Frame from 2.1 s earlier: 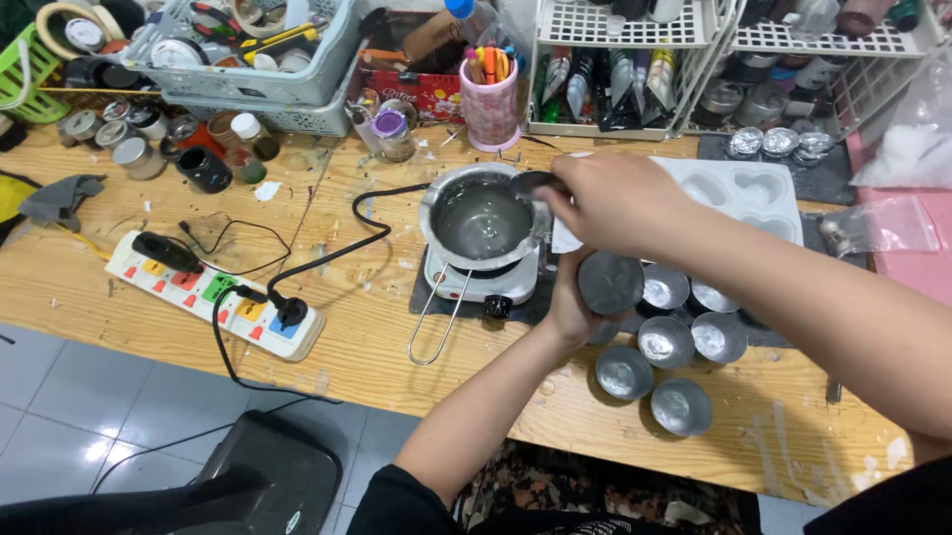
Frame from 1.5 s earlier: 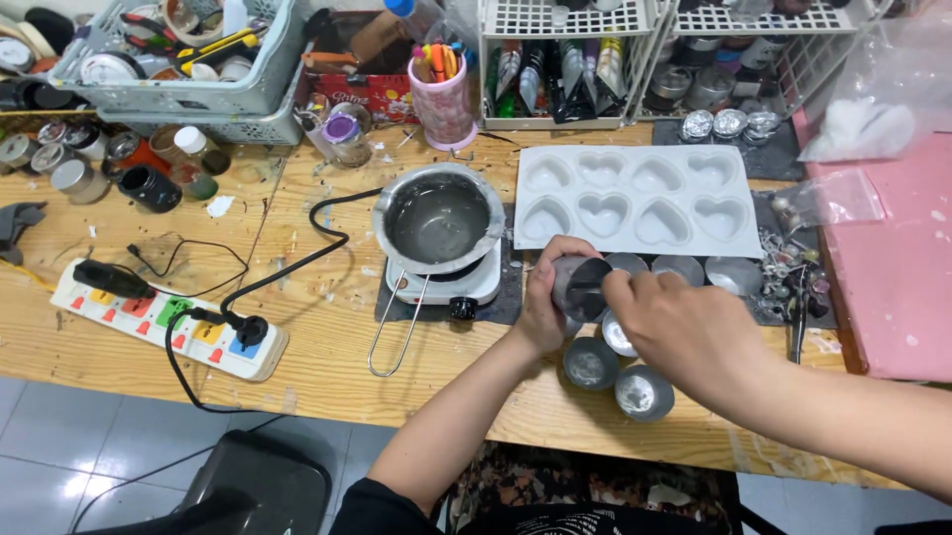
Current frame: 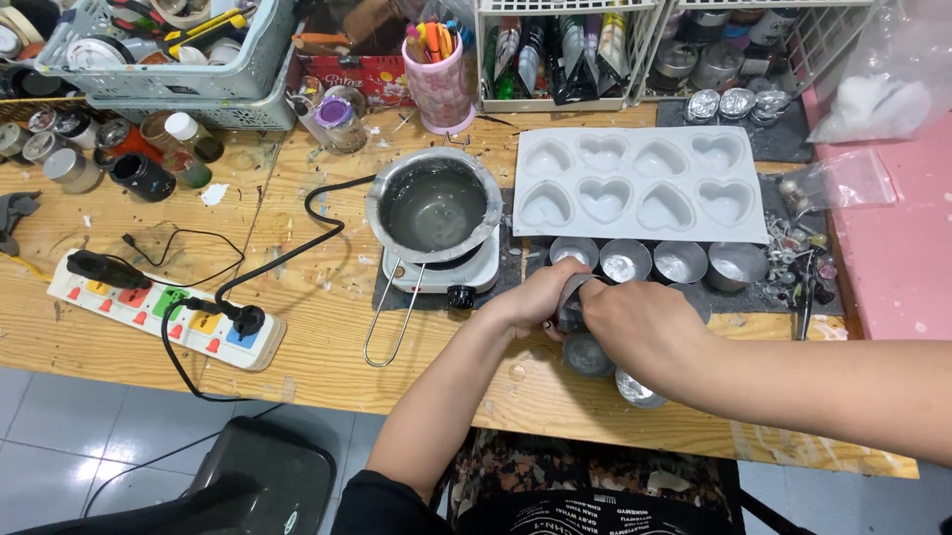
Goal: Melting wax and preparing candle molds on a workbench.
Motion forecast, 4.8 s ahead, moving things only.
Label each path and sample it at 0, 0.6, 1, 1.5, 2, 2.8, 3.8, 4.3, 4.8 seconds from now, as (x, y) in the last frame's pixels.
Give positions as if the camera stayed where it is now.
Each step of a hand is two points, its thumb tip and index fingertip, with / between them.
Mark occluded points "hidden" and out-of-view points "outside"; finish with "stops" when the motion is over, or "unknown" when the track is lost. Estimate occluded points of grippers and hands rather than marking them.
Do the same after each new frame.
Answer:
small round metal tin: (574, 302) (581, 298) (590, 287) (592, 287) (587, 294) (568, 249) (562, 262) stops
metal spoon: hidden (574, 299) (600, 281) (730, 382) (718, 363) (476, 176) (610, 212) (580, 243) (581, 237)
left hand: (582, 264)/(590, 299) (590, 270)/(593, 303) (576, 250)/(605, 269) (577, 257)/(603, 270) (569, 280)/(592, 268) (524, 223)/(564, 227) (522, 235)/(567, 228) (535, 238)/(567, 230) (551, 223)/(573, 238)
right hand: (610, 316)/(613, 306) (615, 313)/(620, 298) (623, 326)/(622, 307) (618, 312)/(619, 314) (598, 307)/(619, 326) (474, 179)/(511, 170) (641, 222)/(643, 208) (629, 263)/(626, 248) (627, 263)/(625, 252)

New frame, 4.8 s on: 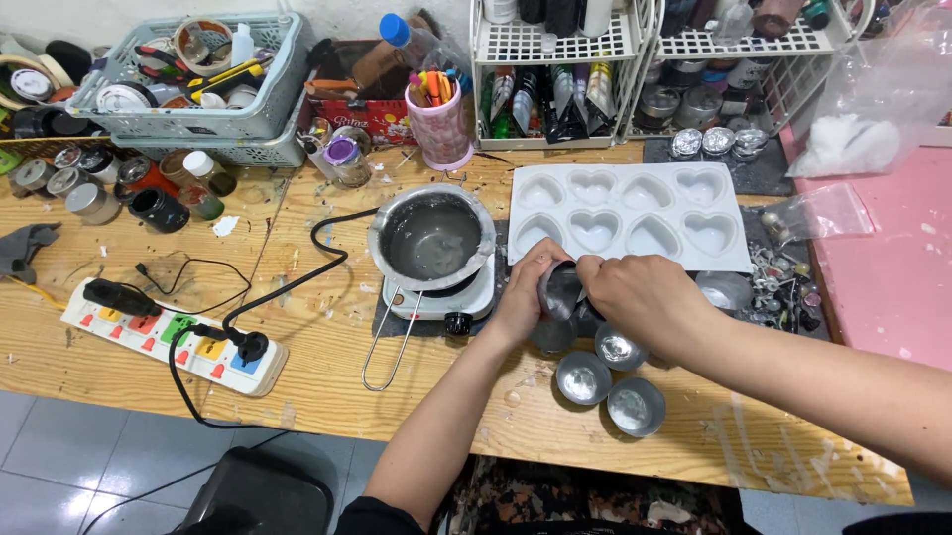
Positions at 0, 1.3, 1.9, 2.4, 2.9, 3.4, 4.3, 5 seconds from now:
metal spoon: (571, 267) (570, 271) (583, 267) (577, 273) (576, 282) (577, 291) hidden hidden
left hand: (544, 255)/(566, 269) (553, 255)/(574, 280) (539, 240)/(572, 260) (529, 266)/(565, 243) (530, 266)/(564, 265) (545, 258)/(576, 274) (557, 266)/(580, 287) (551, 269)/(578, 271)
right hand: (614, 291)/(611, 281) (613, 287)/(615, 283) (637, 285)/(635, 279) (624, 302)/(625, 295) (613, 316)/(608, 296) (613, 318)/(610, 307) (600, 328)/(602, 324) (614, 318)/(607, 311)

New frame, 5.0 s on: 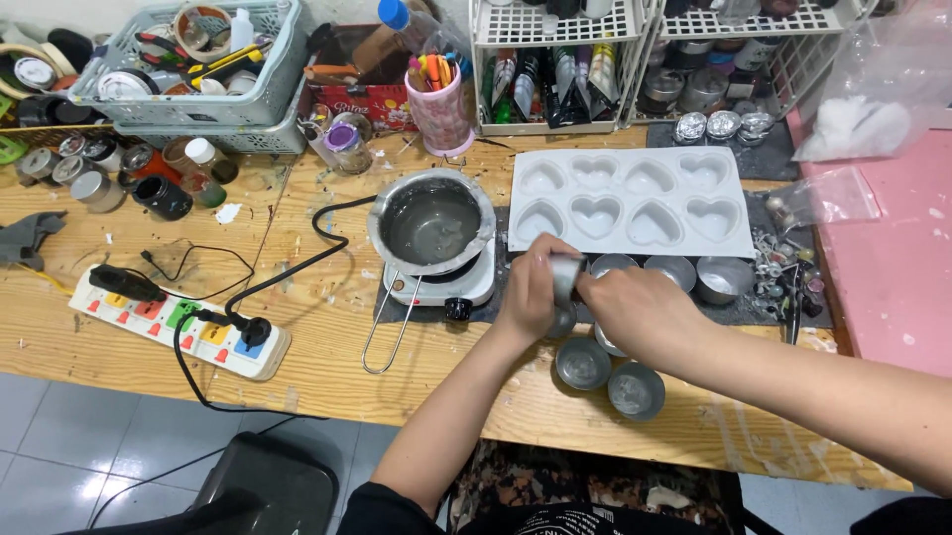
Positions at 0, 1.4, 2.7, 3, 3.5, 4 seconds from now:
small round metal tin: (562, 278) (546, 262) (560, 262) stops
metal spoon: hidden (600, 277) (510, 202) (596, 248) (575, 251) (568, 248)
left hand: (542, 253)/(571, 255) (521, 236)/(550, 250) (524, 231)/(577, 232) (531, 244)/(571, 243) (532, 240)/(564, 235) (528, 261)/(554, 233)
right hand: (607, 303)/(600, 296) (568, 271)/(593, 303) (534, 203)/(529, 192) (634, 266)/(629, 243) (625, 270)/(625, 260) (608, 271)/(610, 261)

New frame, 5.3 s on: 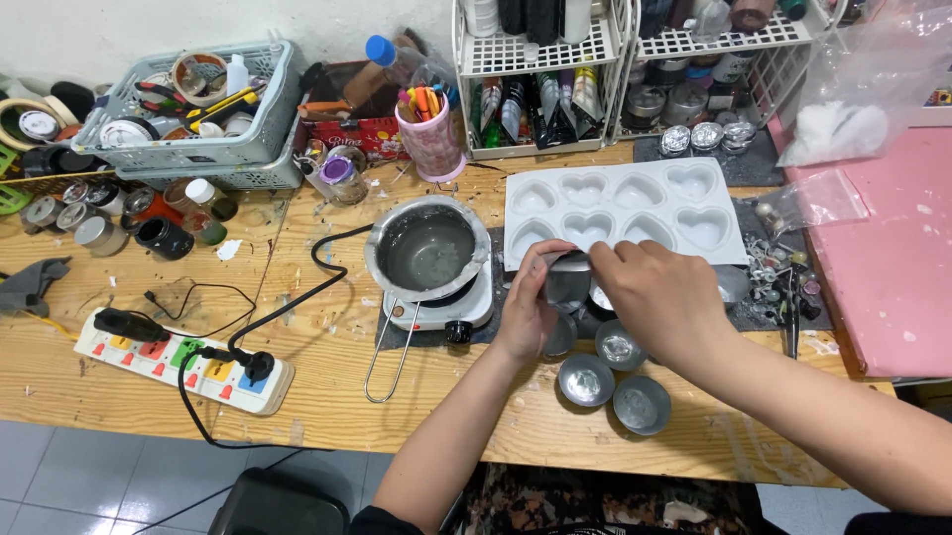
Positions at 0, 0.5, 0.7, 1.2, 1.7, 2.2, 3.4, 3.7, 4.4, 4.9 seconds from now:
small round metal tin: (567, 281) (562, 285) (555, 287) (553, 290) (543, 287) (538, 285) (555, 284) (541, 278) (565, 280) (557, 293)
metal spoon: (577, 265) (575, 275) (569, 281) (562, 293) (552, 286) hidden (572, 286) (576, 289) (455, 223) (583, 285)
left hand: (537, 260)/(567, 247) (529, 265)/(565, 254) (515, 261)/(561, 256) (514, 259)/(565, 264) (510, 273)/(547, 261) (503, 267)/(542, 260) (526, 259)/(559, 266) (505, 261)/(540, 258) (516, 255)/(568, 253) (514, 264)/(557, 263)
right hand: (612, 275)/(616, 271) (620, 298)/(619, 286) (616, 306)/(612, 293) (612, 311)/(611, 306) (600, 299)/(592, 286) (582, 296)/(579, 283) (573, 298)/(583, 298) (558, 281)/(590, 319) (447, 226)/(483, 217) (632, 300)/(625, 282)

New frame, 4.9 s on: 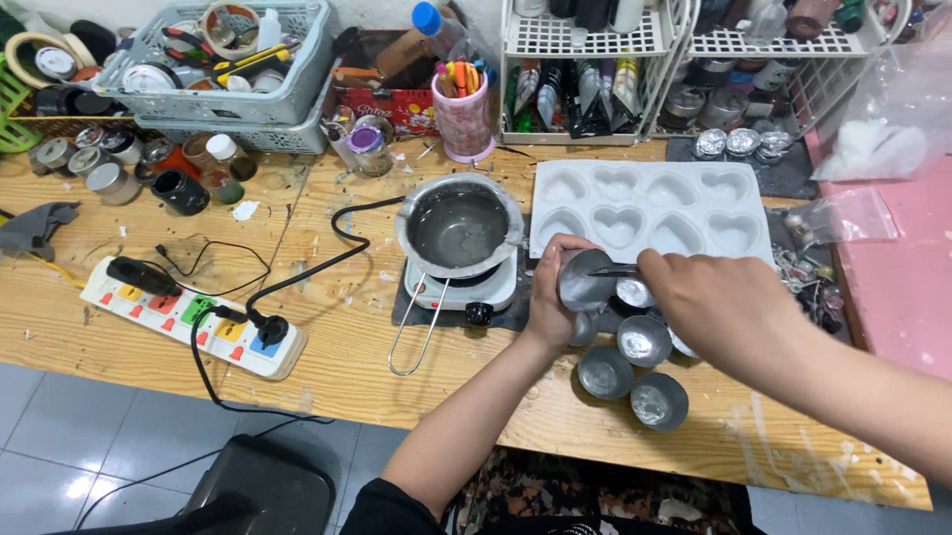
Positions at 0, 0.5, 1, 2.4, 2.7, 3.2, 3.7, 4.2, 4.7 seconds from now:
small round metal tin: (586, 279) (584, 279) (582, 279) (590, 292) (589, 298) (591, 322) (599, 313) (614, 296) (590, 277)
metal spoon: (619, 272) (596, 261) (607, 265) (593, 287) hidden hidden hidden (717, 364) (574, 235)
left hand: (546, 247)/(588, 250) (555, 261)/(586, 252) (543, 248)/(583, 250) (575, 252)/(605, 274) (587, 257)/(612, 283) (606, 293)/(609, 318) (600, 277)/(623, 290) (599, 262)/(613, 280) (553, 253)/(583, 263)
right hand: (668, 291)/(662, 273) (636, 278)/(641, 281) (654, 287)/(655, 274) (626, 316)/(627, 309) (623, 319)/(624, 313) (629, 339)/(631, 332) (636, 337)/(637, 332) (618, 311)/(634, 323) (552, 226)/(581, 264)

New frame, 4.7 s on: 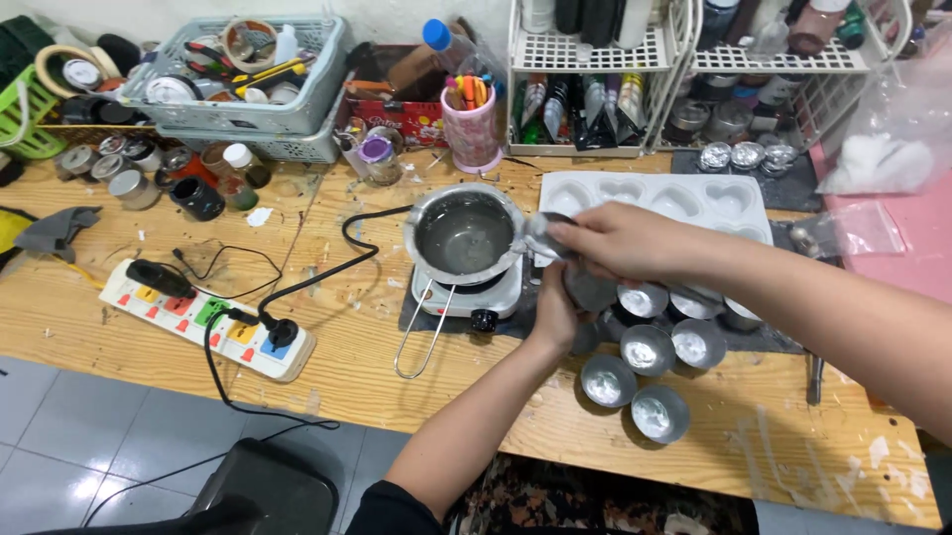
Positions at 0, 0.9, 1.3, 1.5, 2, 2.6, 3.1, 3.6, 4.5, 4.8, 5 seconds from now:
small round metal tin: (591, 284) (580, 276) (587, 278) (591, 278) (589, 273) (580, 286) (591, 298) (589, 297) (614, 301) stops
metal spoon: (573, 241) (607, 225) (646, 277) (613, 279) (597, 276) (588, 279) (587, 286) (587, 292) (757, 401) (760, 400) hidden
left hand: (555, 260)/(583, 270) (547, 246)/(596, 252) (556, 254)/(596, 248) (561, 259)/(595, 247) (556, 257)/(596, 248) (556, 254)/(596, 267) (578, 258)/(606, 279) (578, 260)/(599, 285) (600, 276)/(620, 284) (612, 288)/(624, 285) (609, 288)/(622, 284)
right hand: (552, 231)/(580, 269) (626, 239)/(624, 222) (665, 289)/(674, 279) (652, 295)/(652, 288) (632, 300)/(632, 290) (623, 303)/(624, 296) (633, 312)/(634, 305) (622, 312)/(627, 304) (643, 325)/(646, 331) stops

